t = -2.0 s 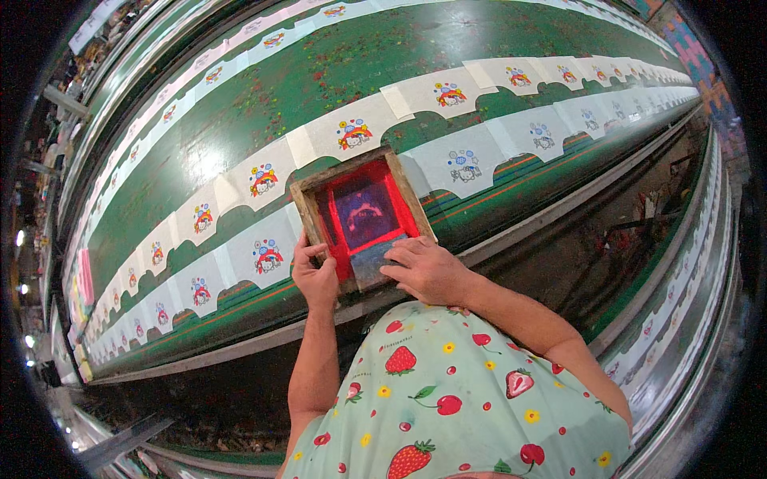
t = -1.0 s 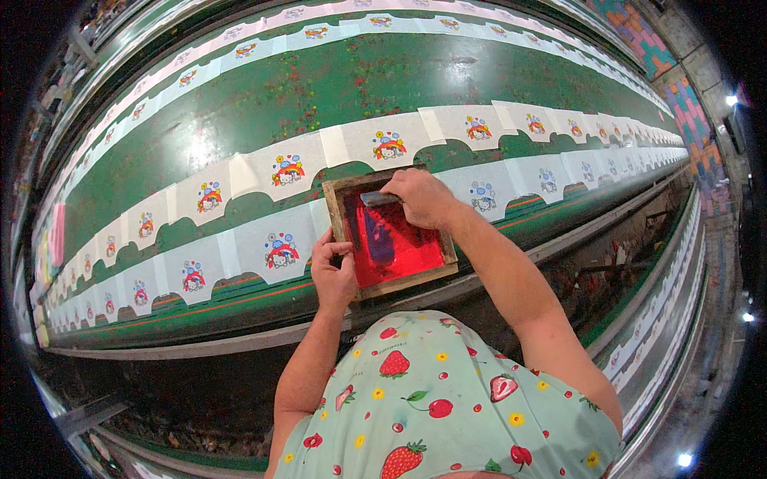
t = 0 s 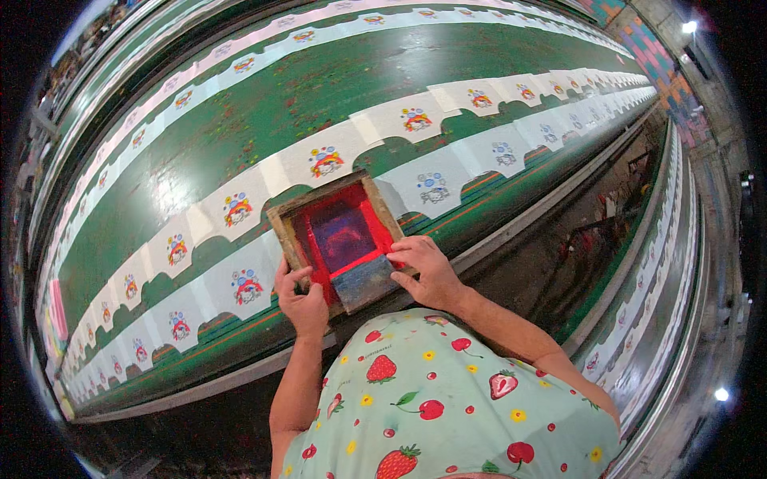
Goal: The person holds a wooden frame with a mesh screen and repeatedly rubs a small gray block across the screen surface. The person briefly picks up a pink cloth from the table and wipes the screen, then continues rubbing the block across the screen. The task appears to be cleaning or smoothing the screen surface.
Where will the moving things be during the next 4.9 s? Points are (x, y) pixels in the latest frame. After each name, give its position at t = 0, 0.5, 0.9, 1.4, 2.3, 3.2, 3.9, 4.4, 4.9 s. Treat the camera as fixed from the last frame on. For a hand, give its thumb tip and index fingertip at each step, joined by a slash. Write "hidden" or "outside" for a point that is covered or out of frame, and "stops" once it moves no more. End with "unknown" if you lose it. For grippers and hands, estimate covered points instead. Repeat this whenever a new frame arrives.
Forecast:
wooden screen frame with red-inked mesh: (340, 239) (417, 198) (429, 193) (421, 198) (432, 198) (428, 195) (494, 160) stops
small gray squeegee block: (366, 284) (441, 241) (453, 234) (456, 230) (423, 170) (456, 231) (514, 196) stops
left hand: (313, 283)/(309, 269) (385, 243)/(385, 232) (393, 238)/(393, 226) (393, 237)/(390, 227) (406, 236)/(406, 225) (401, 237)/(401, 225) (469, 197)/(471, 186) (468, 194)/(467, 182) (462, 196)/(460, 185)
right hand: (395, 280)/(391, 258) (475, 235)/(475, 215) (489, 230)/(487, 209) (477, 245)/(471, 229) (444, 168)/(429, 165) (477, 240)/(471, 222) (538, 197)/(538, 181) (546, 194)/(545, 178) (551, 194)/(551, 180)

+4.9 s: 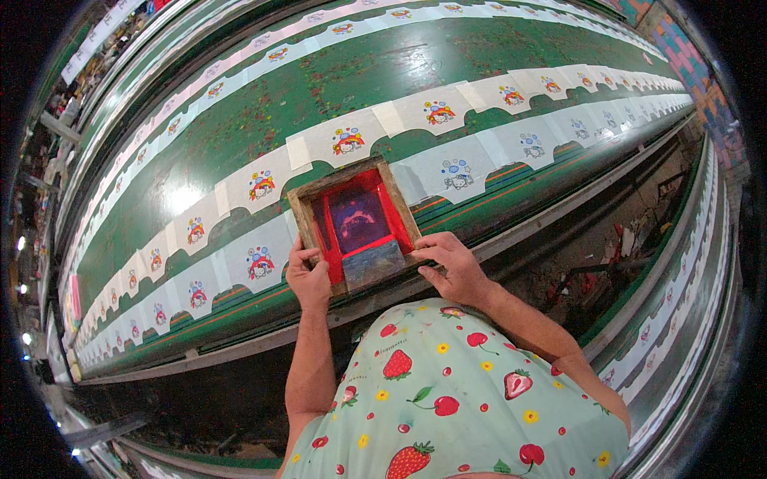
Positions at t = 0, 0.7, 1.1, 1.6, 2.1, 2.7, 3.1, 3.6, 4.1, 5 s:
wooden screen frame with red-inked mesh: (357, 223) (357, 224) (363, 226) (360, 225) (361, 222) (437, 183) (454, 180) (454, 180) (447, 184) (453, 187)
small gray squeegee block: (374, 265) (369, 251) (351, 193) (366, 242) (373, 266) (459, 227) (474, 220) (473, 221) (474, 215) (459, 186)
left hand: (322, 261)/(316, 250) (328, 262)/(326, 253) (334, 263)/(333, 255) (334, 264)/(333, 254) (327, 265)/(325, 254) (402, 227)/(400, 216) (413, 224)/(410, 212) (411, 226)/(407, 215) (419, 224)/(415, 213) (421, 215)/(418, 202)
right hand: (421, 273)/(416, 255) (391, 251)/(375, 245) (371, 193)/(354, 191) (382, 254)/(366, 243) (388, 287)/(378, 268) (495, 229)/(496, 207) (514, 222)/(514, 201) (515, 226)/(516, 204) (492, 229)/(479, 218) (479, 193)/(465, 186)

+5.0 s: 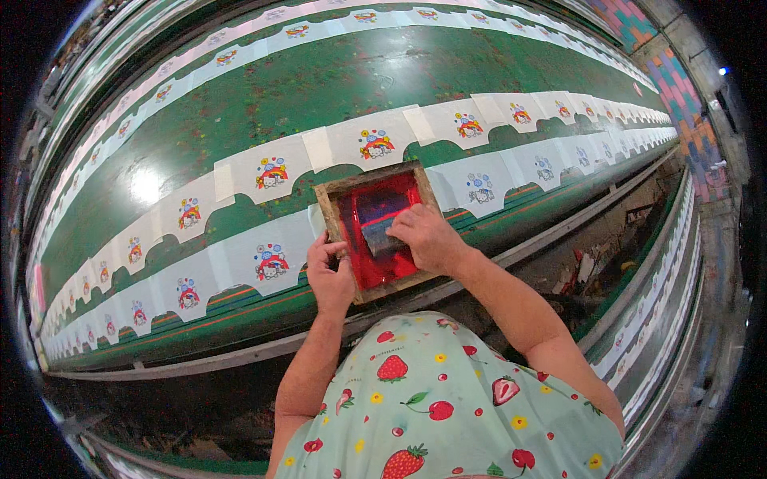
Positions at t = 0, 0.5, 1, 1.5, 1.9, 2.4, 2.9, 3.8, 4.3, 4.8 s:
wooden screen frame with red-inked mesh: (382, 229) (382, 225) (420, 209) (473, 192) (474, 193) (466, 195) (473, 199) (470, 195) (502, 181) (537, 171)
small gray squeegee block: (386, 234) (398, 273) (439, 257) (491, 236) (488, 235) (493, 234) (476, 186) (491, 234) (516, 225) (550, 209)
left hand: (344, 256)/(342, 244) (349, 263)/(345, 248) (382, 251)/(384, 238) (435, 232)/(436, 220) (431, 233)/(429, 221) (438, 233)/(439, 223) (444, 232)/(446, 222) (442, 232)/(445, 222) (468, 220)/(473, 210) (509, 203)/(510, 193)
right hand: (407, 242)/(393, 233) (415, 291)/(404, 277) (476, 254)/(478, 236) (522, 236)/(525, 218) (524, 235)/(528, 218) (505, 245)/(496, 234) (494, 187)/(480, 181) (502, 247)/(491, 237) (542, 223)/(545, 206) (572, 211)/(575, 194)

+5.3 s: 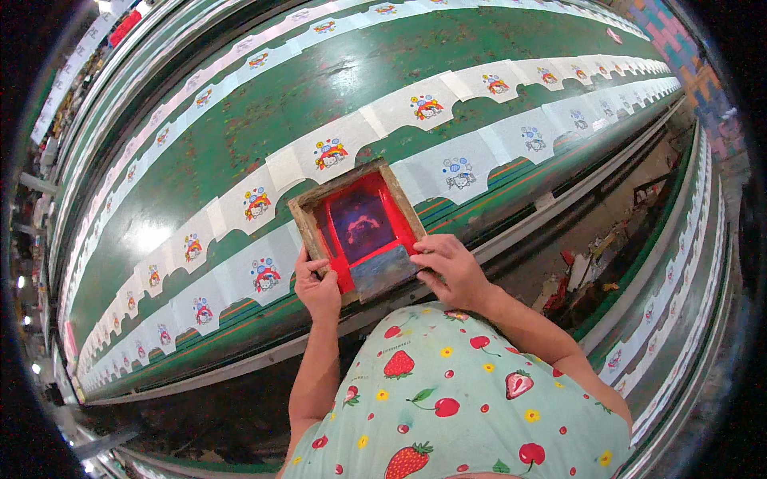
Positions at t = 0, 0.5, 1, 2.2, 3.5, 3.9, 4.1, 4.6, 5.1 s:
wooden screen frame with red-inked mesh: (360, 226) (363, 226) (368, 231) (379, 212) (456, 183) (441, 185) (445, 184) (458, 183) (456, 185)
small gray squeegee block: (382, 272) (380, 273) (345, 197) (404, 261) (473, 223) (481, 215) (478, 216) (455, 164) (459, 181)
left hand: (330, 270)/(323, 263) (336, 272)/(332, 263) (341, 271)/(339, 261) (351, 262)/(348, 252) (413, 230)/(408, 220) (413, 228)/(409, 220) (417, 227)/(415, 218) (432, 221)/(432, 214) (433, 223)/(432, 213)
right hand: (421, 279)/(415, 260) (398, 281)/(385, 273) (366, 196)/(348, 194) (443, 250)/(443, 231) (522, 216)/(522, 198) (498, 237)/(491, 223) (493, 233)/(481, 222) (475, 159)/(461, 155) (480, 183)/(466, 177)

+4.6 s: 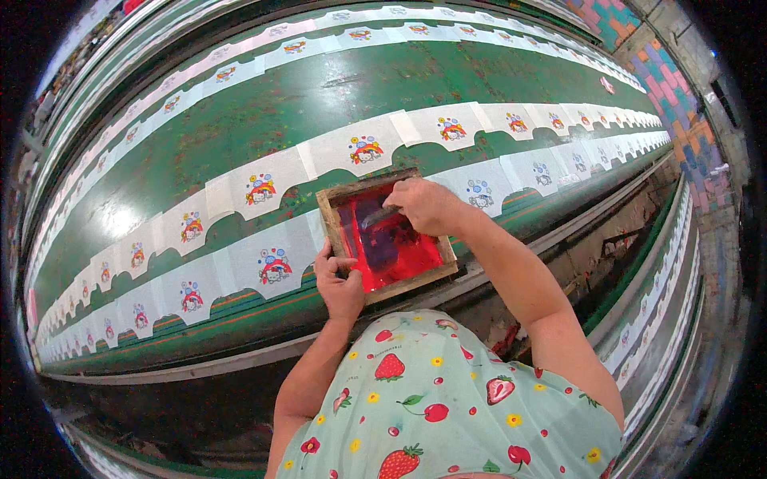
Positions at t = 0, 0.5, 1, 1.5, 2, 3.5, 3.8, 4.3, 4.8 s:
wooden screen frame with red-inked mesh: (386, 235) (384, 236) (381, 233) (435, 210) (473, 199) (470, 204) (474, 207) (473, 203) (480, 196)
small gray squeegee block: (382, 216) (383, 235) (398, 277) (453, 257) (489, 240) (485, 214) (467, 171) (487, 226) (498, 236)
left hand: (353, 270)/(353, 264) (354, 272)/(354, 262) (346, 272)/(347, 260) (397, 252)/(399, 240) (435, 238)/(434, 227) (440, 235)/(442, 223) (438, 232)/(440, 215) (445, 231)/(444, 216) (448, 233)/(451, 221)
right hand: (405, 212)/(391, 207) (406, 239)/(393, 231) (415, 293)/(404, 280) (485, 256)/(488, 239) (522, 244)/(525, 226) (503, 213)/(492, 208) (485, 176)/(472, 169) (502, 236)/(490, 225) (523, 239)/(524, 220)

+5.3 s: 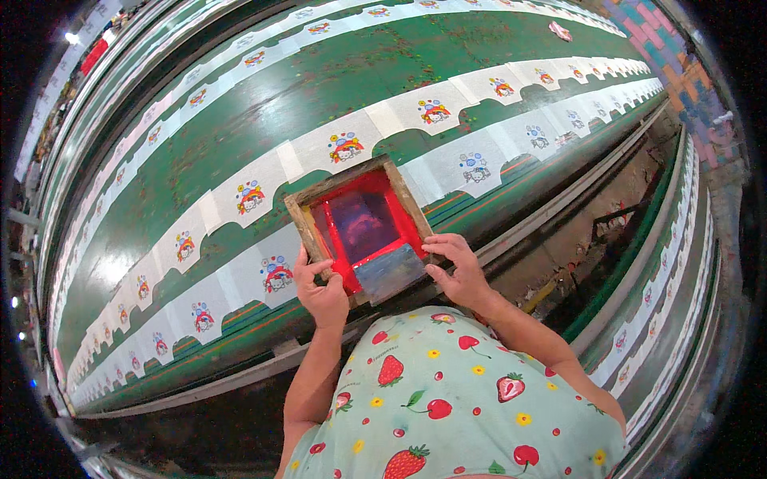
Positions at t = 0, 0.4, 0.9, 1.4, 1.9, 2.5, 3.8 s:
wooden screen frame with red-inked mesh: (360, 225) (380, 218) (380, 219) (379, 221) (385, 224) (385, 222) (472, 172)
small gray squeegee block: (388, 273) (407, 264) (406, 262) (402, 264) (376, 206) (398, 258) (495, 215)
left hand: (332, 274)/(327, 264) (347, 268)/(341, 258) (345, 270)/(341, 262) (352, 270)/(348, 262) (358, 268)/(355, 257) (358, 266)/(357, 255) (437, 220)/(434, 210)
right hand: (427, 271)/(425, 249) (448, 262)/(445, 240) (439, 273)/(434, 254) (421, 275)/(410, 266) (399, 201)/(384, 198) (421, 265)/(401, 255) (531, 211)/(530, 191)

